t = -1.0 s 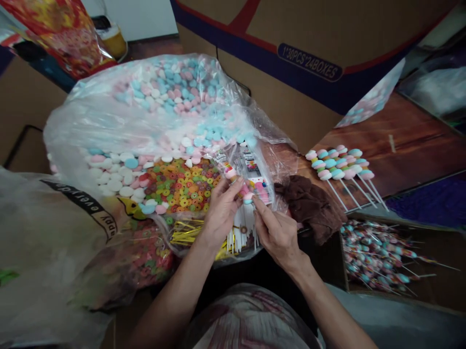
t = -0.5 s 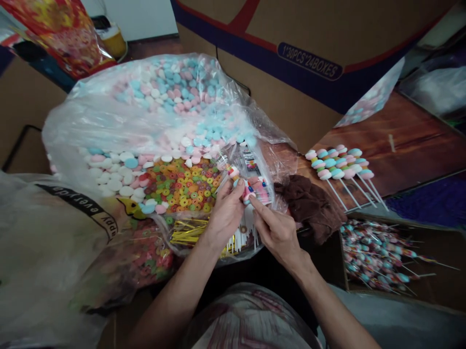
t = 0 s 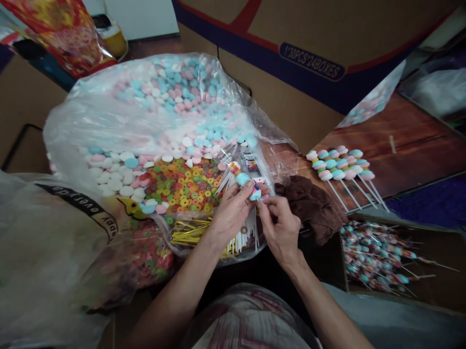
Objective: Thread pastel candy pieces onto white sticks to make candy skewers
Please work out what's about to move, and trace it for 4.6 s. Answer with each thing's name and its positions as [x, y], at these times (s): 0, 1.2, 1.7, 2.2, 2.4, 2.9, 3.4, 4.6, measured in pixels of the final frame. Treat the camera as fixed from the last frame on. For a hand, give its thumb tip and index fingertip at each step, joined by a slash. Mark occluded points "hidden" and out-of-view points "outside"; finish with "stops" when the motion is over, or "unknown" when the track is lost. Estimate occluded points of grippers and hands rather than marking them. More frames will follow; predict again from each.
pastel candy skewer: [244, 181] [247, 172] [233, 176] [214, 174] [145, 147] [194, 165] [229, 173] [240, 170]
clear printed candy wrapper: [242, 178] [247, 172] [232, 174] [211, 171] [142, 144] [194, 161] [230, 169] [242, 165]
left hand: [257, 181]/[259, 183] [255, 206]/[251, 217] [248, 184]/[248, 191] [233, 187]/[234, 183] [181, 172]/[185, 172] [200, 183]/[203, 191] [220, 189]/[217, 187] [231, 190]/[227, 190]
right hand: [260, 204]/[260, 202] [261, 199]/[258, 209] [246, 206]/[245, 218] [235, 193]/[236, 210] [226, 207]/[230, 225] [235, 224]/[232, 229] [229, 194]/[234, 198] [239, 188]/[243, 194]

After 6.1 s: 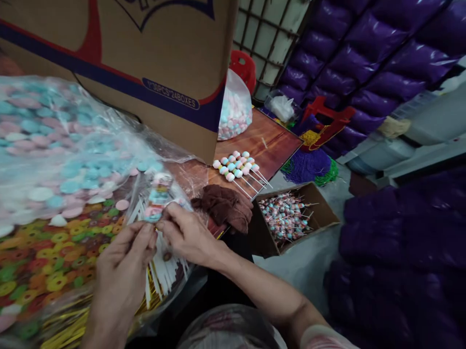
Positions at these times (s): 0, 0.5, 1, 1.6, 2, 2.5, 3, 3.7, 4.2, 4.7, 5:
pastel candy skewer: [157, 199] [156, 190] [173, 214] [262, 198] hidden hidden hidden hidden hidden hidden hidden
clear printed candy wrapper: [158, 194] [156, 184] [173, 210] [262, 195] hidden hidden hidden hidden hidden hidden hidden
gold twist tie: [152, 224] [155, 214] hidden hidden hidden hidden hidden hidden hidden hidden hidden
clear printed candy wrapper: hidden hidden hidden hidden [163, 205] [161, 210] [153, 222] [151, 221] [160, 222] [163, 219] [175, 214]
right hand: [162, 224]/[159, 227] [163, 221]/[157, 221] [184, 218]/[177, 227] [258, 226]/[260, 227] [242, 215]/[240, 213] [173, 239]/[172, 246] [163, 217]/[167, 222] [173, 218]/[192, 231] [186, 219]/[199, 232] [192, 210]/[208, 226] [201, 203]/[216, 217]

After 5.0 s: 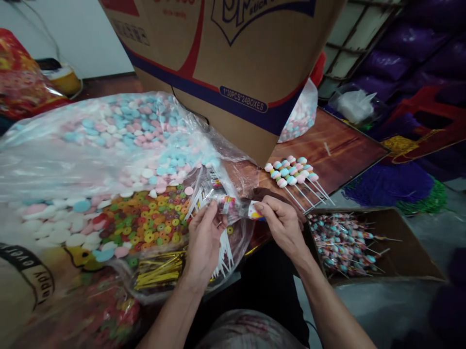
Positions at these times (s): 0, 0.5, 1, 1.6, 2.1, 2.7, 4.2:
clear printed candy wrapper: [233, 207] [225, 206] [210, 198] [206, 205] [209, 207] [207, 209] [207, 203]
pastel candy skewer: [275, 174] [275, 174] [253, 201] [237, 215] [230, 213] [225, 214] [214, 210]
left hand: [218, 199]/[218, 204] [209, 197]/[209, 202] [189, 194]/[192, 197] [185, 195]/[189, 198] [183, 199]/[186, 200] [192, 195]/[202, 197] [222, 201]/[226, 209]
right hand: [257, 203]/[270, 220] [287, 187]/[288, 189] [278, 215]/[275, 218] [267, 224]/[261, 228] [258, 223]/[249, 226] [251, 223]/[245, 228] [228, 227]/[225, 233]

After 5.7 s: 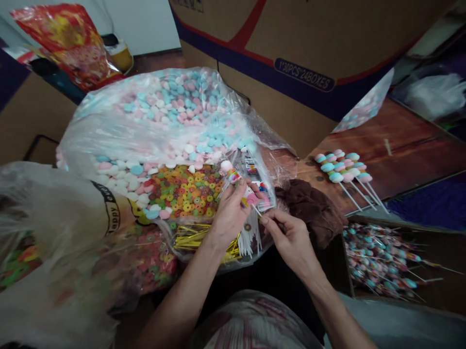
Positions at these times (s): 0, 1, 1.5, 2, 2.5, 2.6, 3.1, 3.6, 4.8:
clear printed candy wrapper: [237, 181] [218, 180] [214, 174] [235, 173] [245, 169] [249, 171] [258, 176] [258, 176] [260, 194]
pastel candy skewer: [237, 182] [218, 180] [214, 177] [235, 176] [244, 173] [248, 174] [257, 178] [257, 179] [260, 194]
gold twist tie: hidden hidden hidden [246, 198] [236, 191] [237, 192] [250, 202] [251, 201] hidden
left hand: [246, 177]/[249, 181] [235, 195]/[239, 188] [225, 186]/[217, 197] [234, 190]/[232, 190] [245, 193]/[238, 194] [245, 192]/[241, 193] [253, 197]/[247, 206] [253, 199]/[252, 200] unknown
right hand: [262, 218]/[263, 230] [240, 195]/[244, 213] [240, 239]/[236, 251] [251, 192]/[257, 191] [251, 196]/[250, 197] [251, 196]/[251, 198] [254, 202]/[259, 208] [257, 200]/[262, 209] [272, 198]/[266, 206]

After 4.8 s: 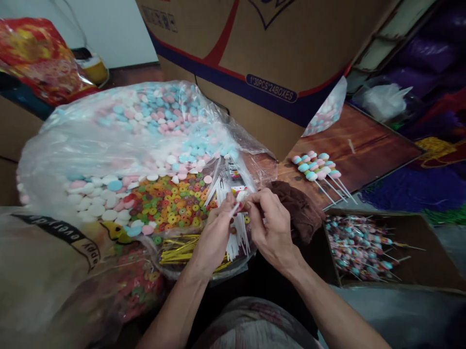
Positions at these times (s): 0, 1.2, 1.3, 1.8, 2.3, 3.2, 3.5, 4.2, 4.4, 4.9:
clear printed candy wrapper: hidden hidden hidden hidden [242, 191] [239, 193] [242, 192] [248, 193] [244, 192] [232, 190]
right hand: [252, 201]/[248, 209] [308, 207]/[307, 197] [292, 201]/[291, 190] [288, 198]/[290, 200] [270, 203]/[269, 200] [260, 193]/[259, 205] [260, 191]/[260, 202] [273, 190]/[272, 204] [299, 179]/[292, 189] [312, 181]/[312, 182]

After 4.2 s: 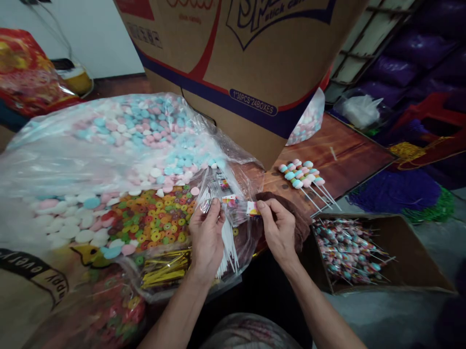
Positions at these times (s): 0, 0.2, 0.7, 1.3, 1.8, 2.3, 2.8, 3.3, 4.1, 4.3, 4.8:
clear printed candy wrapper: [234, 207] [231, 205] [220, 202] [216, 200] [210, 201] [211, 204] [210, 206] [211, 205] [207, 207] [206, 208] [202, 208]
pastel candy skewer: [290, 175] [290, 175] [290, 175] [250, 202] [249, 210] [246, 214] [234, 213] [230, 213] [214, 212] [215, 214] [209, 215]
left hand: [219, 199]/[214, 199] [213, 198]/[209, 199] [197, 195]/[200, 197] [192, 195]/[196, 195] [193, 190]/[193, 193] [196, 190]/[196, 194] [193, 193]/[195, 196] [190, 192]/[204, 195] [213, 199]/[219, 203] [210, 197]/[216, 204] [202, 195]/[207, 200]
right hand: [260, 202]/[260, 216] [284, 190]/[279, 199] [299, 189]/[299, 190] [275, 216]/[271, 216] [274, 217]/[270, 223] [273, 220]/[271, 226] [260, 223]/[256, 229] [255, 221]/[251, 227] [233, 225]/[225, 227] [233, 227]/[226, 232] [227, 232]/[222, 235]

